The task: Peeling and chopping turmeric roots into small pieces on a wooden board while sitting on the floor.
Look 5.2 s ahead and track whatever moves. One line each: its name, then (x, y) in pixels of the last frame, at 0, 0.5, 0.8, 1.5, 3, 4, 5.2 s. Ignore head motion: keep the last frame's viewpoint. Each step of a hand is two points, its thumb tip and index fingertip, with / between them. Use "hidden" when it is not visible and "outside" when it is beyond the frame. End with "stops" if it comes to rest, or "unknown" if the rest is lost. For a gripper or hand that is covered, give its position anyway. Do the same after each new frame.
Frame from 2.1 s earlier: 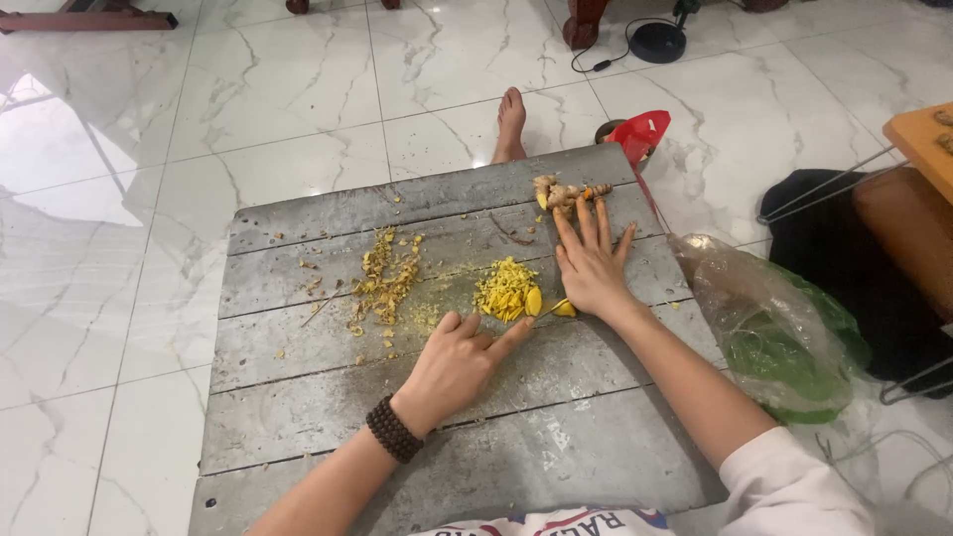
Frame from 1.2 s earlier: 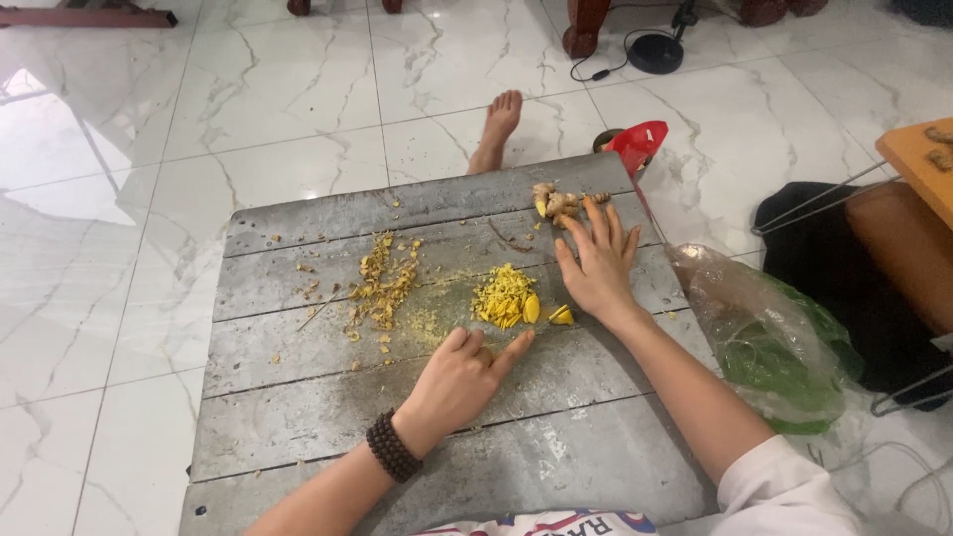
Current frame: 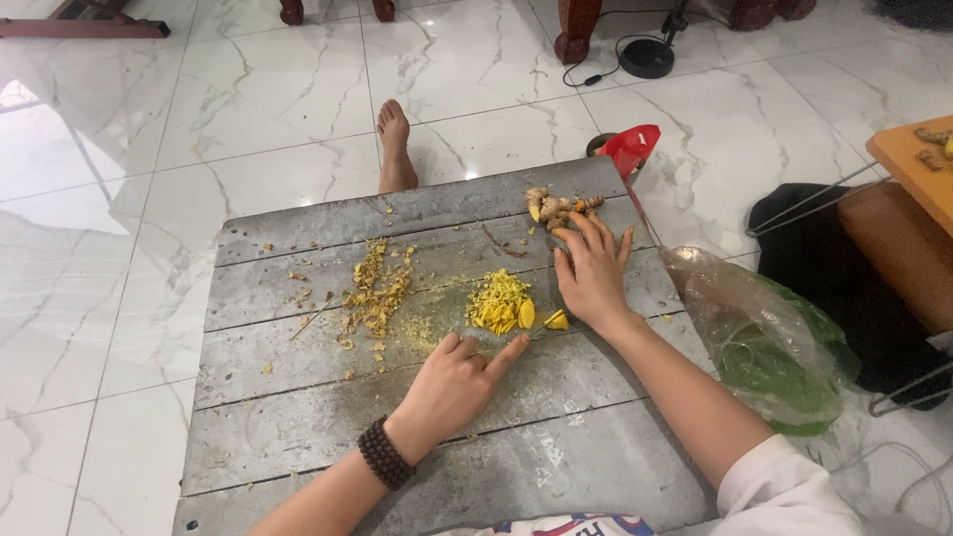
right hand: (558, 253)/(558, 237) (558, 261)/(556, 241) (553, 301)/(561, 299) (565, 333)/(560, 320) (562, 266)/(566, 241) (541, 246)/(541, 225) (553, 343)/(554, 319)

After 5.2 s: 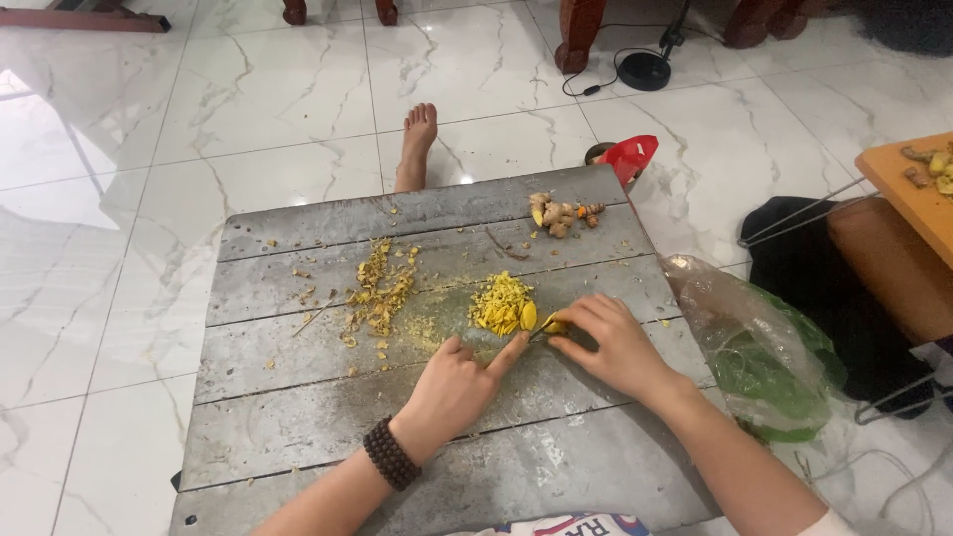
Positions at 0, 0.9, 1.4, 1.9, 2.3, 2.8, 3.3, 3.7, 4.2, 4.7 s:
small knife with yellow handle: (535, 333) (525, 344) (533, 339) (538, 353) (545, 360) (545, 361) (543, 362) (546, 367) (538, 363) (537, 354)
round yellow turmeric slice: hidden hidden (552, 310) (534, 334) (536, 344) stops
left hand: (490, 375)/(520, 327) (508, 379)/(505, 333) (512, 372)/(523, 326) (517, 380)/(516, 322) (519, 384)/(533, 334) (521, 383)/(530, 327) (521, 385)/(521, 326) (521, 390)/(524, 329) (521, 385)/(524, 326) (522, 382)/(523, 328)
right hand: (554, 345)/(556, 321) (553, 342)/(560, 323) (567, 330)/(563, 311) (555, 363)/(553, 329) (553, 371)/(548, 307) (552, 375)/(548, 303) (561, 359)/(543, 310) (553, 353)/(532, 342) (554, 351)/(535, 333) (551, 354)/(530, 333)

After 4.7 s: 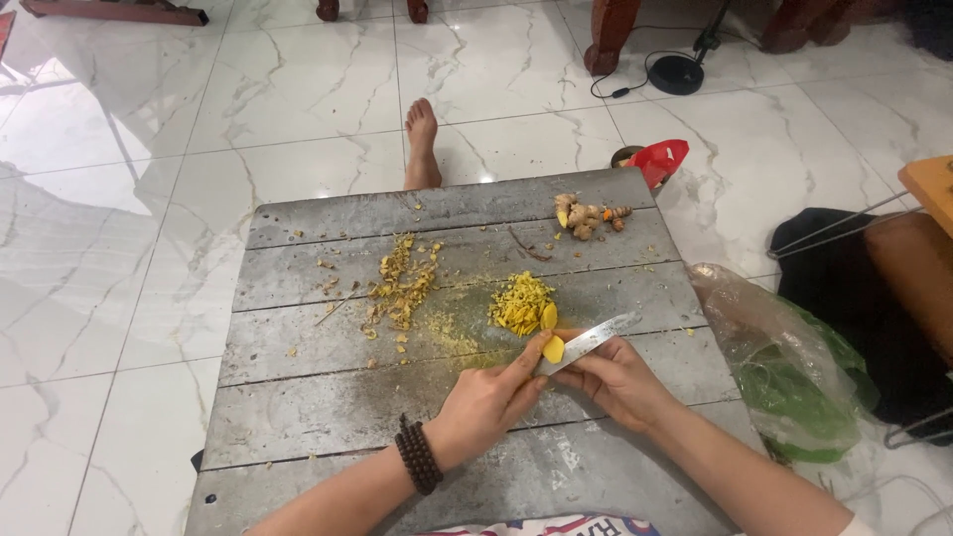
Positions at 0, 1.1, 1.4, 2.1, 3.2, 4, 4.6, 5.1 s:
small knife with yellow handle: (558, 357) (563, 352) (562, 337) (535, 333) (555, 337) (556, 343) (565, 325) (568, 333)
peeled turmeric chunk: hidden hidden hidden (549, 347) (642, 285) (626, 294) (584, 331) (574, 327)
round yellow turmeric slice: (554, 350) (552, 355) (551, 349) (574, 311) stops
left hand: (542, 385)/(546, 331) (537, 382)/(547, 331) (536, 372)/(547, 329) (513, 346)/(533, 351) (546, 333)/(556, 315) (547, 371)/(548, 333) (535, 391)/(550, 325) (530, 395)/(556, 330)
right hand: (572, 359)/(551, 337) (569, 361)/(552, 345) (565, 356)/(549, 344) (567, 352)/(550, 338) (655, 287)/(648, 275) (630, 302)/(645, 267) (589, 348)/(587, 325) (584, 341)/(583, 326)

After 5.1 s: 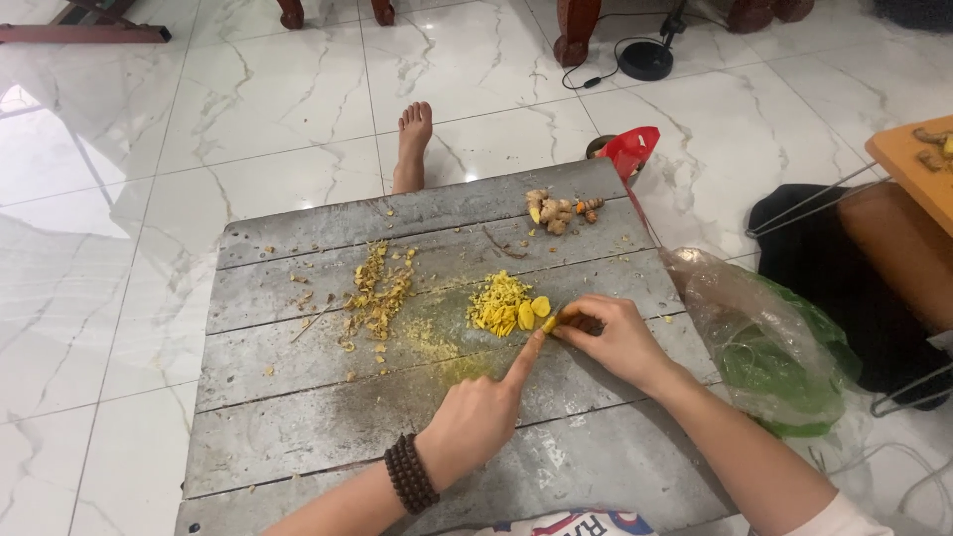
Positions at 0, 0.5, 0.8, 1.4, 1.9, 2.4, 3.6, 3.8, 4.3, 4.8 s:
peeled turmeric chunk: (549, 323) (549, 322) (549, 324) (553, 323) (550, 324) (550, 325) (549, 327) (547, 326) outside hidden
right hand: (560, 336)/(558, 321) (560, 334)/(552, 323) (562, 334)/(554, 324) (558, 338)/(558, 327) (559, 335)/(561, 331) (566, 336)/(561, 330) (507, 259)/(508, 234) (507, 259)/(508, 236) (575, 229)/(570, 202) (801, 469)/(787, 478)

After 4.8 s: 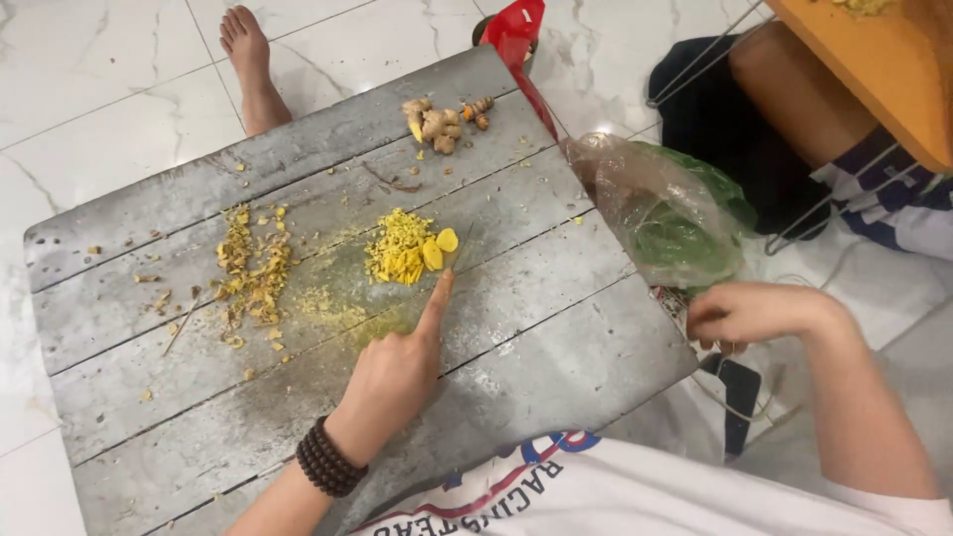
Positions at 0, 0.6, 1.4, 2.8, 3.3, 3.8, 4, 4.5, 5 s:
small knife with yellow handle: (450, 268) (450, 267) (450, 272) (420, 276) (426, 276) (421, 273) stops
left hand: (425, 342)/(435, 271) (431, 341)/(434, 269) (431, 338)/(436, 273) (412, 345)/(406, 274) (408, 349)/(411, 276) (405, 340)/(406, 276) (409, 341)/(409, 273) (412, 344)/(408, 274) (412, 341)/(400, 270)
right hand: (706, 335)/(695, 345) (674, 350)/(668, 354) (676, 328)/(651, 319) (456, 272)/(462, 242) (463, 267)/(455, 253) (464, 265)/(458, 256) (464, 266)/(461, 256) (464, 263)/(461, 254) (459, 267)/(452, 252)

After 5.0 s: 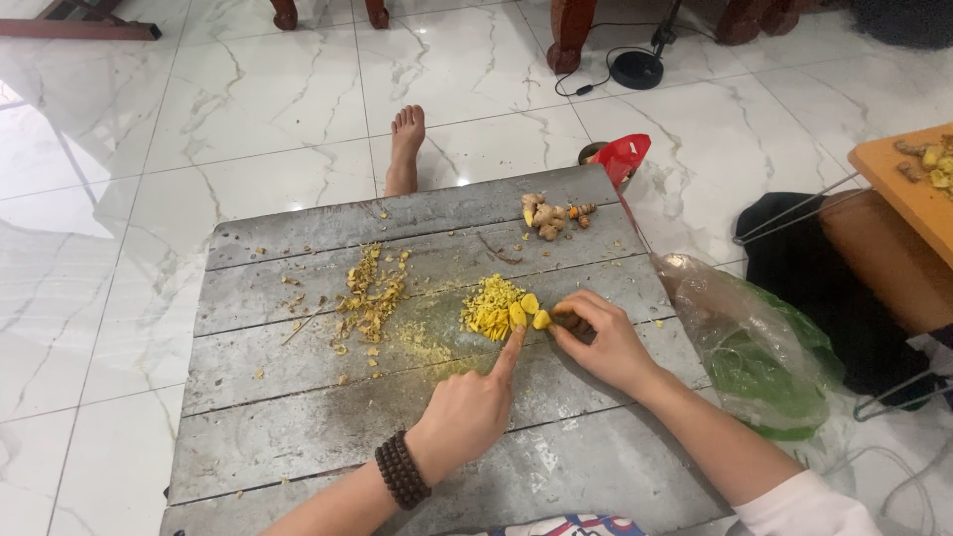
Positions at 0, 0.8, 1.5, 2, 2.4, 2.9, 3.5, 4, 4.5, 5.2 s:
small knife with yellow handle: (523, 326) (523, 332) (531, 328) (537, 324) (535, 326) (543, 315) (529, 327) (533, 337) (543, 323) (508, 305)
peeled turmeric chunk: (542, 319) (543, 320) (544, 322) (545, 319) (545, 320) (556, 317) (540, 321) (541, 319) (546, 317) (518, 265)
left hand: (506, 385)/(510, 321) (504, 379)/(515, 326) (507, 384)/(517, 323) (510, 386)/(527, 319) (503, 392)/(521, 325) (520, 369)/(530, 310) (510, 385)/(515, 323) (502, 406)/(522, 336) (517, 386)/(531, 319) (490, 364)/(494, 295)

